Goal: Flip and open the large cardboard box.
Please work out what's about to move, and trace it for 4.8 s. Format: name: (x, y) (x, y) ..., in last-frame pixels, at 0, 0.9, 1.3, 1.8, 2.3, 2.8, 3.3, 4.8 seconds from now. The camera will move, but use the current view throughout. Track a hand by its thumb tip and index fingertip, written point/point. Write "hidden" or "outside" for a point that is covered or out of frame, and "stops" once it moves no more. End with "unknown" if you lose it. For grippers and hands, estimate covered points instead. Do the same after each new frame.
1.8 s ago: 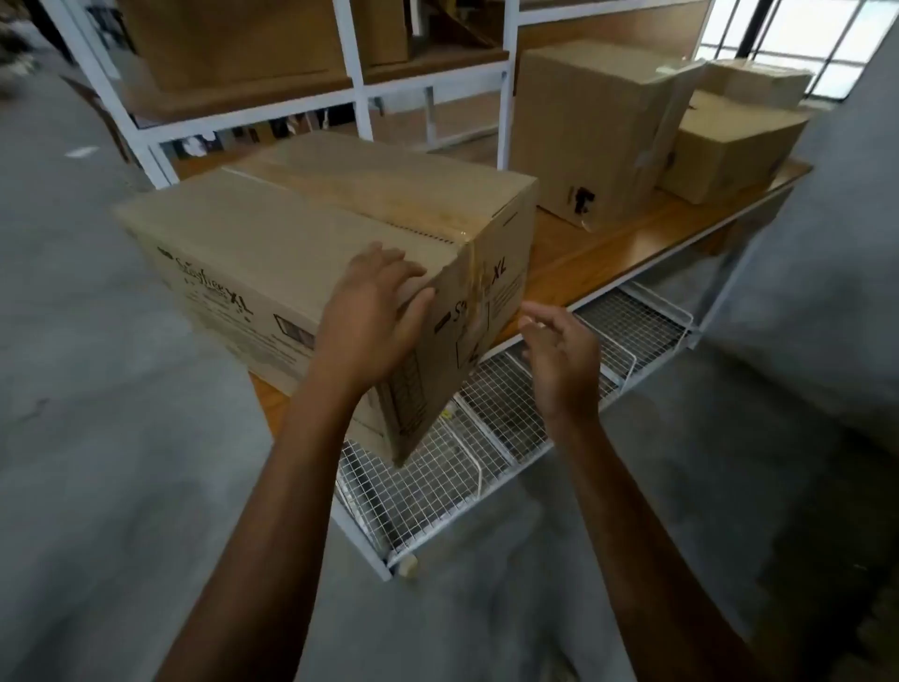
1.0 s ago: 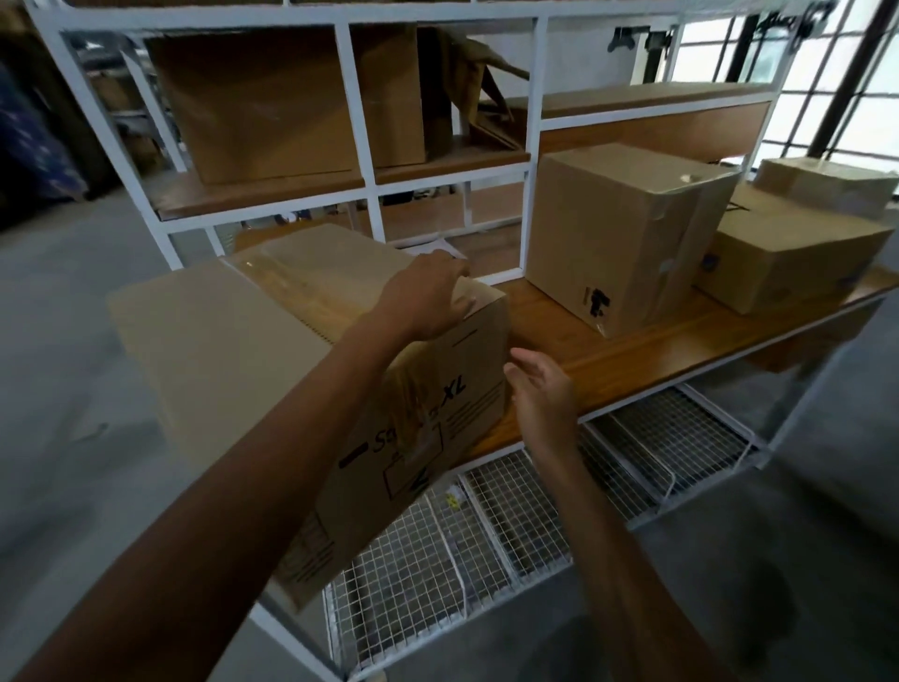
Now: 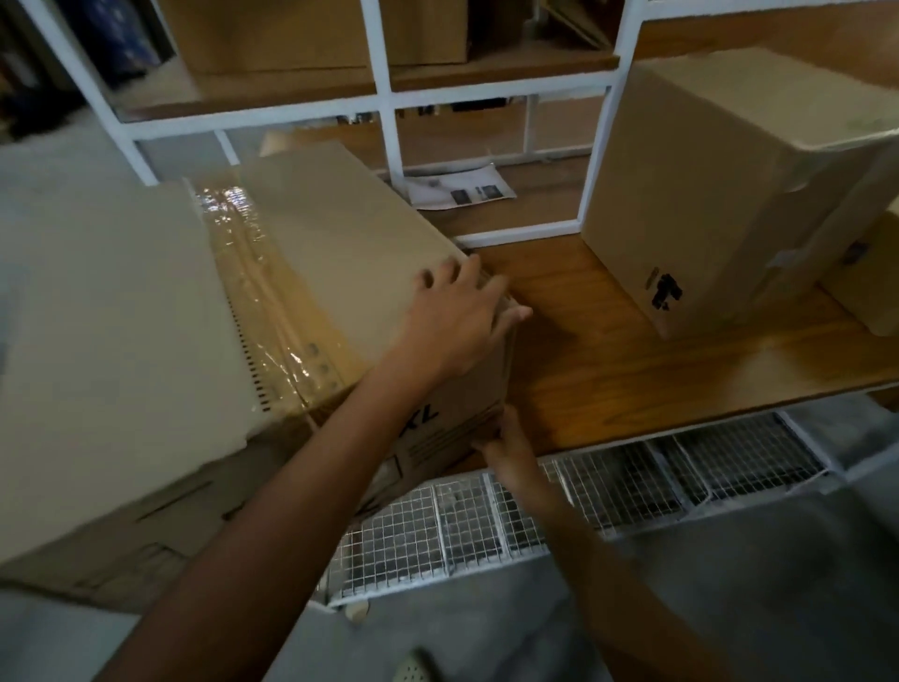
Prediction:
large cardboard box marked XL: (253, 366) (192, 454) (89, 515) (110, 623) (172, 630) (169, 565) (190, 537) (83, 612)
left hand: (524, 304)/(503, 285) (428, 484)/(403, 375) (257, 408)/(282, 293) unknown
right hand: (471, 440)/(476, 411) (450, 543)/(399, 519) (468, 542)/(419, 513) (561, 375)/(522, 369) (326, 312)/(353, 357) outside/(47, 312) (25, 492)/(159, 394) (156, 453)/(209, 471)

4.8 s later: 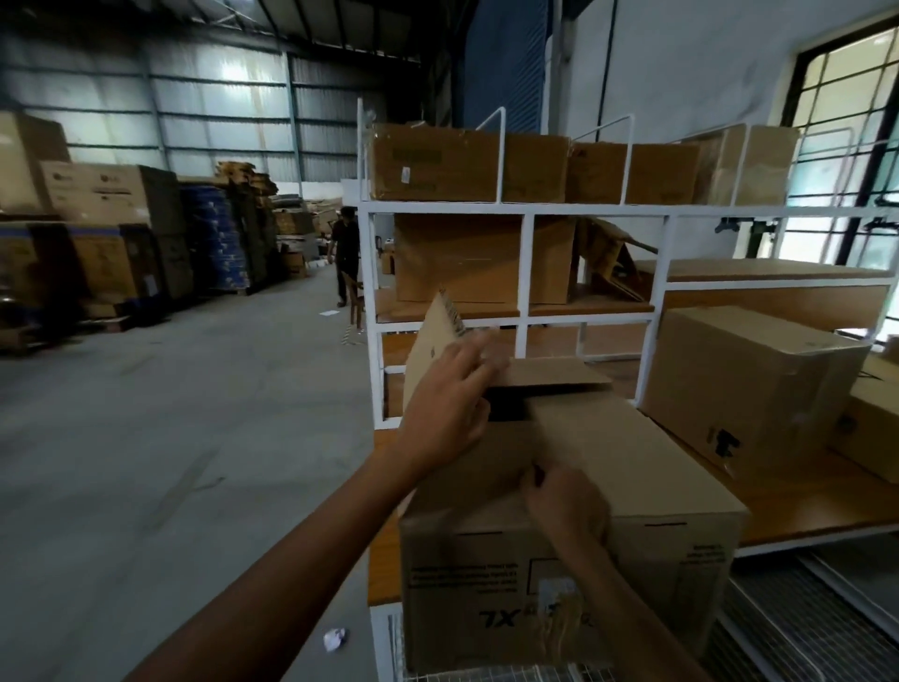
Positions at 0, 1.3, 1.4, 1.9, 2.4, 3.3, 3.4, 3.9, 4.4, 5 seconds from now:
large cardboard box marked XL: (562, 506) (544, 506) (542, 507) (525, 528) (561, 583) (535, 553) (531, 543) (511, 478) (501, 413) (498, 410)
left hand: (486, 393)/(507, 354) (404, 424)/(410, 432) (395, 417)/(405, 419) (387, 306)/(432, 332) (432, 426)/(450, 441) (493, 493)/(482, 509) (488, 480)/(481, 491) (471, 419)/(466, 390) (445, 366)/(435, 338) (436, 379)/(423, 346)
right hand: (530, 464)/(540, 485) (497, 476)/(512, 442) (495, 470)/(521, 422) (536, 392)/(537, 308) (593, 484)/(600, 477) (555, 530)/(551, 489) (548, 502)/(550, 466) (547, 429)/(549, 424) (541, 371)/(542, 345) (546, 369)/(563, 355)

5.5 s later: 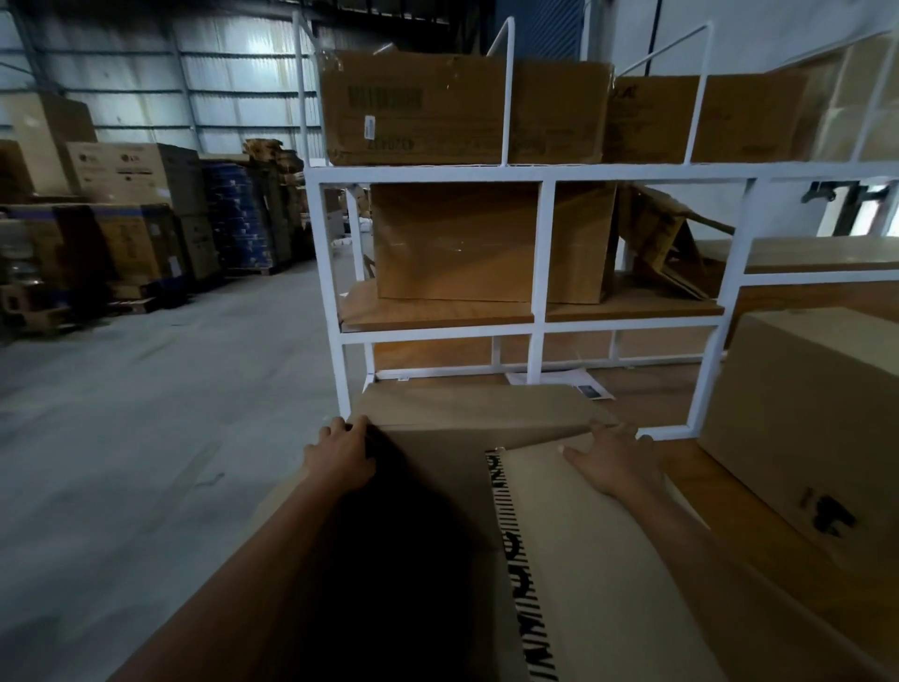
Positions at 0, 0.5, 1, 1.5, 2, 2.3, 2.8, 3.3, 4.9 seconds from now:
large cardboard box marked XL: (478, 555) (462, 542) (447, 493) (438, 532) (428, 592) (439, 588) (503, 560) (511, 592) (481, 637)
left hand: (373, 461)/(364, 424) (350, 433)/(352, 407) (352, 392)/(351, 375) (398, 414)/(391, 411) (457, 470)/(463, 483) (519, 392)/(535, 390) (723, 448)/(702, 410) (737, 518)/(711, 498) (610, 500)/(594, 499)
right hand: (561, 442)/(591, 418) (533, 425)/(565, 407) (503, 391)/(529, 375) (524, 416)/(549, 405) (569, 482)/(591, 498) (610, 483)/(603, 524) outside/(853, 478) outside (702, 607)/(706, 596)

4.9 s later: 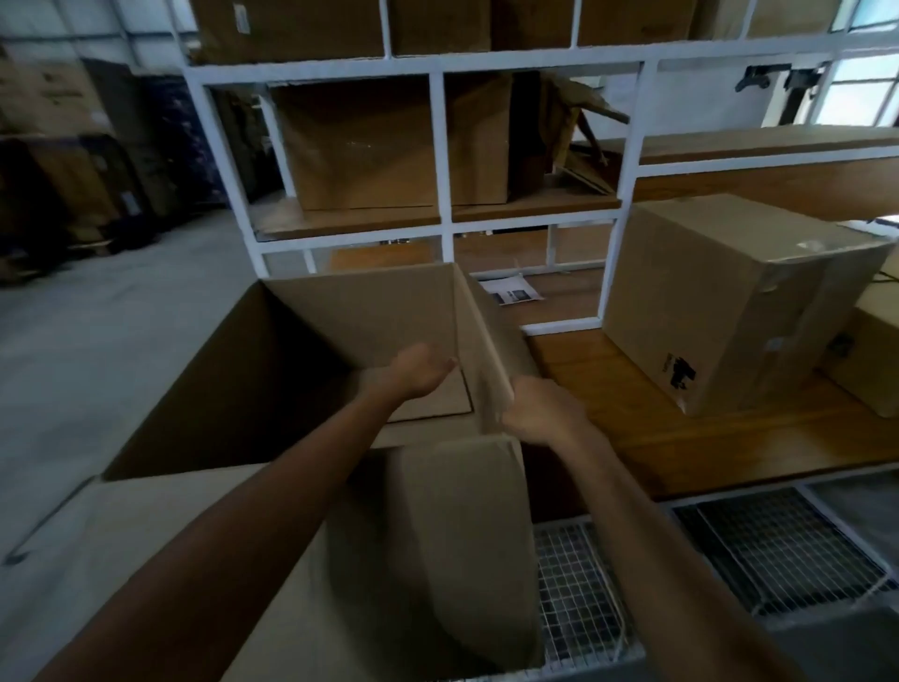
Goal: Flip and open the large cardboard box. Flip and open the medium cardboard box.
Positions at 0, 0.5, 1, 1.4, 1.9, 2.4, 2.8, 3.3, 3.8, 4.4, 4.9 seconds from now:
large cardboard box marked XL: (330, 443) (375, 444) (403, 423) (407, 434) (391, 420) (370, 435) (330, 440) (303, 431) (397, 408) stops
left hand: (454, 353)/(449, 357) (276, 333)/(271, 336) (279, 293)/(275, 274) (294, 304)/(287, 291) (272, 296)/(261, 281) (327, 316)/(327, 293) (409, 424)/(397, 427) (543, 519)/(530, 480) (753, 498)/(709, 434) (803, 325)/(765, 290) (760, 202)/(738, 201)
right hand: (497, 414)/(503, 407) (464, 340)/(466, 340) (453, 291)/(462, 275) (441, 272)/(457, 279) (416, 280)/(423, 260) (424, 333)/(432, 320) (451, 404)/(453, 397) (557, 523)/(605, 443) (801, 529)/(843, 472) (865, 337)/(890, 307) (879, 193)/(868, 191)

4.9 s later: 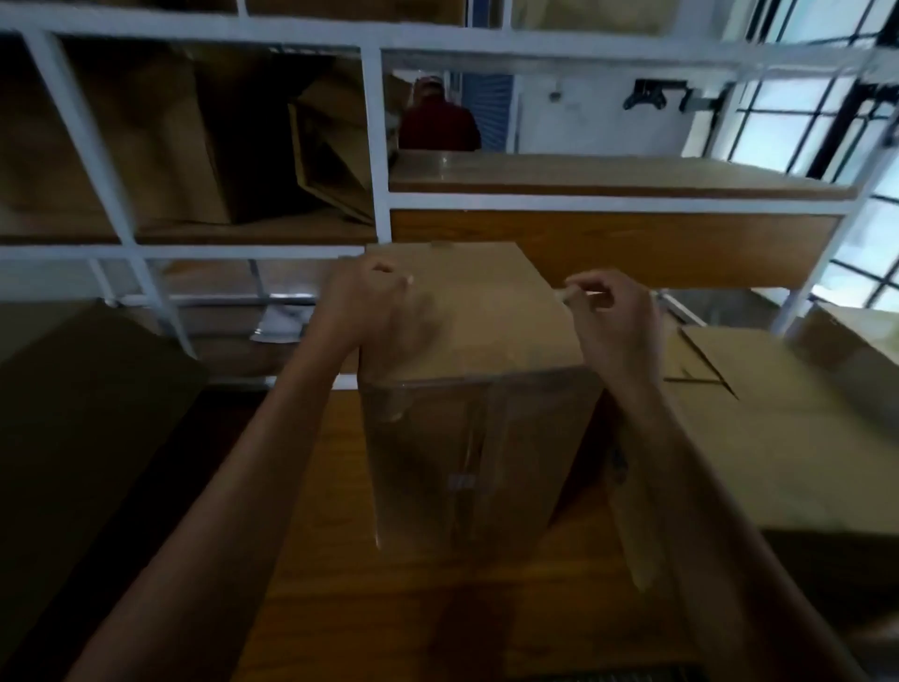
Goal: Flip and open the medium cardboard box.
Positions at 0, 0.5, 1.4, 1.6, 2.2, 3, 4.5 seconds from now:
tall medium brown cardboard box: (471, 387) (468, 388) (440, 419) (403, 458) (374, 496) (379, 486) (404, 416)
left hand: (405, 276)/(397, 268) (431, 290)/(383, 274) (288, 439)/(243, 365) (184, 455)/(210, 422) (104, 412)/(171, 412) (226, 302)/(217, 309) (323, 271)/(337, 250)
right hand: (573, 283)/(568, 277) (527, 296)/(532, 301) (502, 523)/(574, 446) (465, 552)/(503, 499) (497, 475)/(469, 467) (316, 398)/(323, 408) (437, 294)/(446, 270)

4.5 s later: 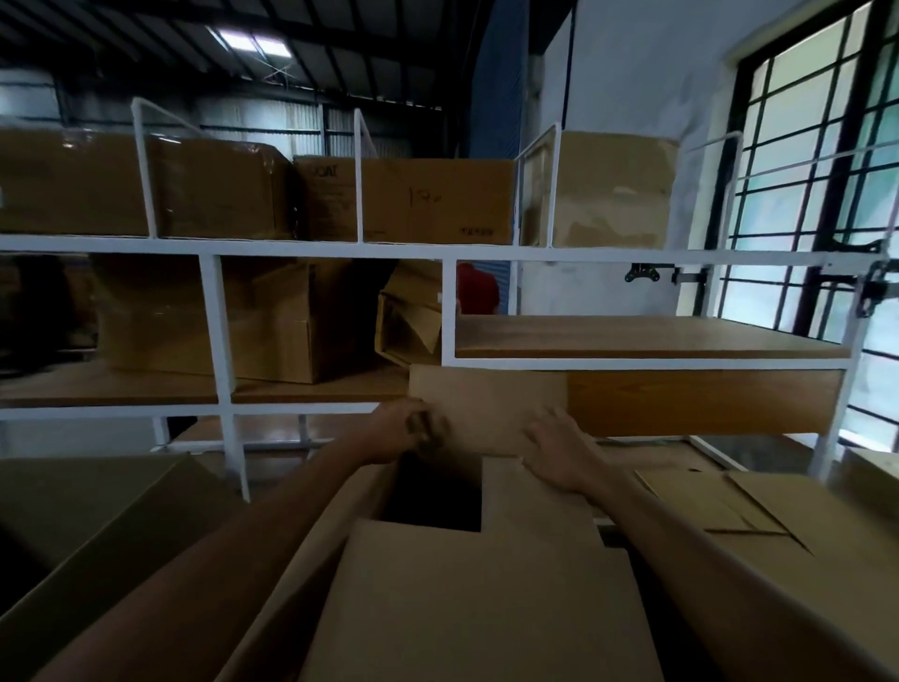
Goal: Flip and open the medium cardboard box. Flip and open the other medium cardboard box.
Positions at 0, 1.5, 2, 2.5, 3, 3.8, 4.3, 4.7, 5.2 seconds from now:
tall medium brown cardboard box: (478, 577) (460, 639) (429, 675) (416, 631) (415, 635) (405, 625) (340, 613) (332, 617) (306, 591)
left hand: (421, 433)/(430, 413) (362, 480)/(371, 487) (288, 630)/(327, 601) outside (326, 622)/(300, 612) (295, 530)/(298, 509) (220, 514)/(224, 521) (307, 582)/(329, 524) outside
right hand: (522, 452)/(524, 429) (479, 481)/(466, 498) (549, 557)/(508, 566) outside outside/(390, 615) (502, 593)/(493, 587) (392, 570)/(430, 530) (394, 609)/(435, 557) outside

